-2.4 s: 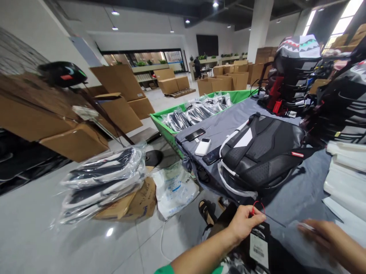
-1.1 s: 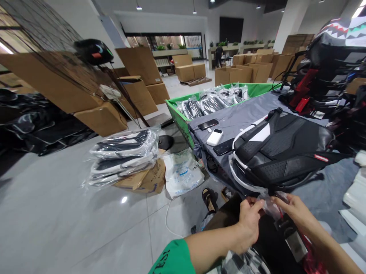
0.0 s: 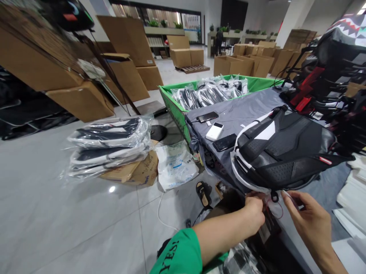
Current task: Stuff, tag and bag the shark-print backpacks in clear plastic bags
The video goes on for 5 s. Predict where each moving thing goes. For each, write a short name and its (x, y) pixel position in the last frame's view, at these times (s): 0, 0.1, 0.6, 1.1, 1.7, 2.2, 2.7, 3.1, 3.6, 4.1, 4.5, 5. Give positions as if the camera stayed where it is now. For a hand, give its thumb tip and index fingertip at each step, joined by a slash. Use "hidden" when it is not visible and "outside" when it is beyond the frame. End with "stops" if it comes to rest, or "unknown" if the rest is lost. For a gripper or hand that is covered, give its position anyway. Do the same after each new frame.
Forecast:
translucent wrapping strip: (277, 207) (276, 206) (300, 208) (300, 204) (271, 197) (284, 195) (283, 196) (282, 195) (275, 201) (278, 207) (278, 210) (284, 233)
left hand: (266, 193)/(262, 190) (264, 194)/(260, 190) (268, 195)/(263, 195) (269, 196)/(259, 192) (278, 199)/(273, 197) (255, 204)/(269, 201) (259, 193)/(261, 193) (263, 195)/(259, 198) (273, 195)/(272, 194) (282, 200)/(276, 195) (282, 199)/(275, 198) (281, 199)/(274, 201)
right hand: (284, 193)/(285, 194) (282, 192)/(281, 192) (269, 207)/(268, 202) (275, 196)/(277, 196) (269, 202)/(269, 203) (276, 197)/(273, 202) (276, 197)/(273, 202) (278, 197)/(273, 202) (278, 196)/(274, 201) (285, 208)/(276, 202) (289, 225)/(285, 229) outside

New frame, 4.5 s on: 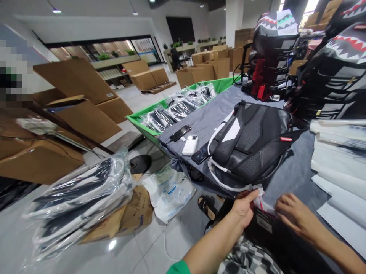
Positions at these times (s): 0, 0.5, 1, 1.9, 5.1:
black and white backpack: (250, 147) (250, 147) (250, 147) (250, 147) (263, 153)
translucent wrapping strip: (264, 199) (273, 221) (279, 224) (258, 194) hidden
piece of clear tape: hidden hidden outside (271, 200) hidden
left hand: (262, 189)/(259, 189) (261, 189)/(260, 192) (262, 194)/(258, 195) (266, 193)/(262, 193) (250, 112)/(242, 111)
right hand: (278, 210)/(276, 215) (316, 273)/(314, 270) outside (277, 205)/(282, 215) (241, 120)/(232, 120)

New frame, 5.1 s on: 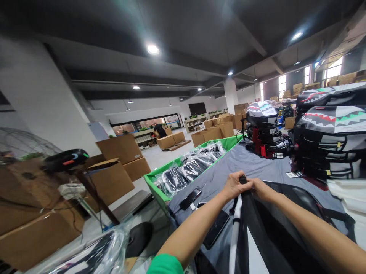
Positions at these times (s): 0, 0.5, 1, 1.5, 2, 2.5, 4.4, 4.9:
black and white backpack: (280, 236) (253, 211) (295, 254) (295, 245) (294, 241) (290, 240) (248, 196) (263, 216)
left hand: (253, 184)/(245, 184) (244, 172)/(237, 178) (264, 186)/(262, 184) (314, 215)/(311, 196) (322, 199)/(325, 194) unknown

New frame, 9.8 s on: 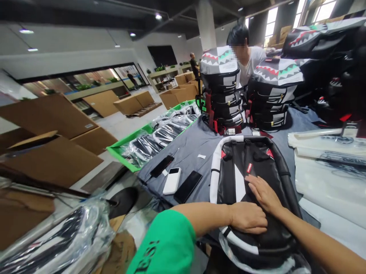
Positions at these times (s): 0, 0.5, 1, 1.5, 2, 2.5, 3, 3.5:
black and white backpack: (256, 198) (257, 190) (263, 210) (263, 218) (264, 203) stops
left hand: (267, 238)/(257, 232) (254, 179)/(253, 163) (258, 190)/(256, 170) (272, 193)/(265, 173) (268, 189)/(267, 173) (269, 189)/(268, 173) (269, 189)/(268, 173) (275, 184)/(274, 176)
right hand: (251, 184)/(244, 178) (256, 247)/(247, 238) (253, 208)/(248, 208) (264, 175)/(259, 166) (312, 179)/(318, 178) (312, 180)/(318, 184) outside (277, 161)/(281, 169)

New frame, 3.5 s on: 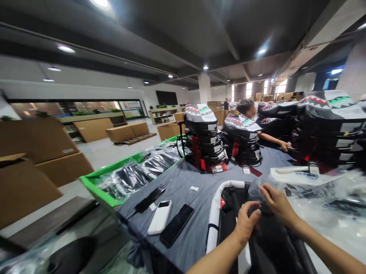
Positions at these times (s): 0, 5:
large clear plastic bag: (303, 202) (247, 227)
left hand: (260, 208)/(260, 204) (221, 265)/outside

